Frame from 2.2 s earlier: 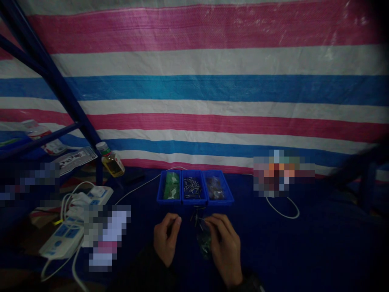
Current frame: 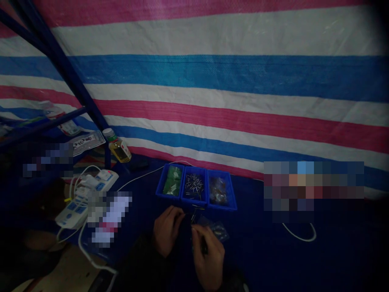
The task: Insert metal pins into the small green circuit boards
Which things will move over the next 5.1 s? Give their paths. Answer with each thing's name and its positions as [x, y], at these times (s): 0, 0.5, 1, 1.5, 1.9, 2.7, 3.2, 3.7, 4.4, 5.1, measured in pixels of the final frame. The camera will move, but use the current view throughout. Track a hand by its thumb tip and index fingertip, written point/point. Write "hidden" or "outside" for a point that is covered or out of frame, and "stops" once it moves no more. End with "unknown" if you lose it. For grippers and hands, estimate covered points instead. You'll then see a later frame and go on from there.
small metal pin: [185, 214] [186, 223] [185, 225] [184, 228] [186, 229] [185, 231] stops
left hand: [183, 214]/[185, 217] [184, 223]/[186, 227] [181, 225]/[185, 223] [182, 225]/[183, 229] [185, 228]/[187, 230] [183, 227]/[184, 235] [183, 227]/[179, 239] [182, 225]/[176, 240] [183, 227]/[183, 236] [185, 231]/[183, 239]
right hand: [196, 232]/[190, 229] [189, 228]/[184, 224] [192, 234]/[185, 228] [189, 234]/[183, 229] [191, 234]/[183, 229] [190, 233]/[185, 235] [190, 234]/[185, 239] stops

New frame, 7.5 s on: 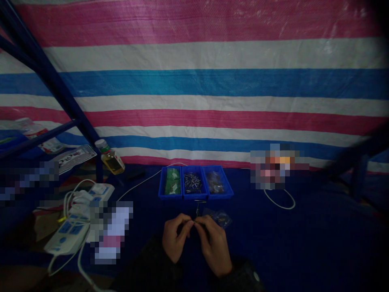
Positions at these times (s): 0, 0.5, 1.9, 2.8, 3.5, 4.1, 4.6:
left hand: [193, 221]/[193, 229] [193, 221]/[193, 229] [193, 223]/[194, 234] [183, 212]/[186, 220] [186, 214]/[189, 221] [190, 218]/[191, 215] [195, 223]/[194, 231]
right hand: [199, 224]/[192, 226] [199, 225]/[192, 226] [201, 223]/[202, 238] [208, 194]/[204, 191] [201, 219]/[204, 226] [202, 221]/[197, 222] [201, 225]/[192, 223]

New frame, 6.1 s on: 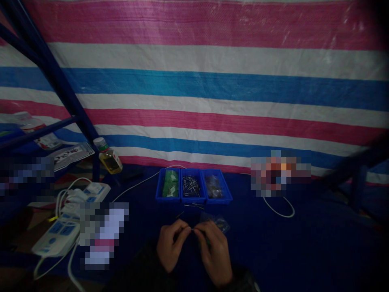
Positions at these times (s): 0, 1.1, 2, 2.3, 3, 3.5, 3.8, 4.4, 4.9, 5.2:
small metal pin: [179, 215] [179, 215] [180, 212] [180, 211] [191, 213] [188, 215] [188, 217] [190, 224] [191, 226] [188, 227]
left hand: [191, 227]/[191, 238] [192, 228]/[190, 240] [180, 216]/[181, 208] [177, 215]/[180, 215] [183, 218]/[187, 217] [186, 222]/[188, 223] [187, 223]/[188, 224] [189, 224]/[189, 227] [188, 224]/[189, 235] [184, 226]/[185, 228]
right hand: [199, 231]/[192, 231] [200, 229]/[195, 233] [208, 192]/[205, 188] [206, 215]/[200, 214] [197, 223]/[192, 216] [196, 227]/[188, 222] [194, 225]/[187, 222] [196, 227]/[188, 226] [195, 227]/[190, 236] [193, 230]/[186, 235]

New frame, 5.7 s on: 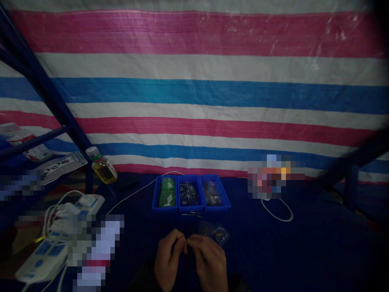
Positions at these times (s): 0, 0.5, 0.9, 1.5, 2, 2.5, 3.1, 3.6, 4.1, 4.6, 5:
left hand: [184, 237]/[185, 253] [184, 237]/[188, 244] [186, 238]/[190, 246] [186, 236]/[188, 244] [185, 235]/[186, 243] [185, 235]/[186, 244] [188, 238]/[190, 251] [188, 237]/[189, 252] [185, 234]/[186, 249] stops
right hand: [196, 243]/[184, 243] [195, 239]/[188, 245] [196, 237]/[190, 246] [197, 238]/[190, 244] [198, 237]/[193, 243] [198, 239]/[191, 239] [194, 241]/[190, 244] [195, 240]/[192, 251] [194, 241]/[188, 245] [196, 240]/[190, 245] [194, 242]/[190, 242]

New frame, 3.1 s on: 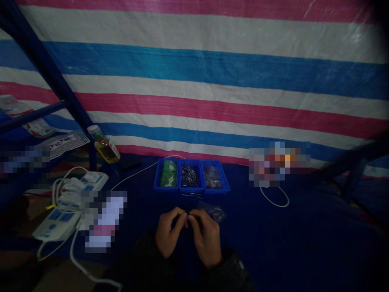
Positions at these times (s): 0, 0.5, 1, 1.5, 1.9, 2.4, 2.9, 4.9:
left hand: [186, 214]/[188, 225] [186, 214]/[187, 226] [184, 210]/[184, 224] [185, 212]/[185, 223] [184, 212]/[184, 223] [187, 214]/[186, 227] [189, 216]/[188, 230] [184, 207]/[186, 198]
right hand: [192, 217]/[188, 219] [193, 216]/[189, 225] [192, 217]/[186, 220] [194, 216]/[188, 220] [192, 218]/[188, 218] [194, 217]/[191, 226] [191, 217]/[192, 232] unknown

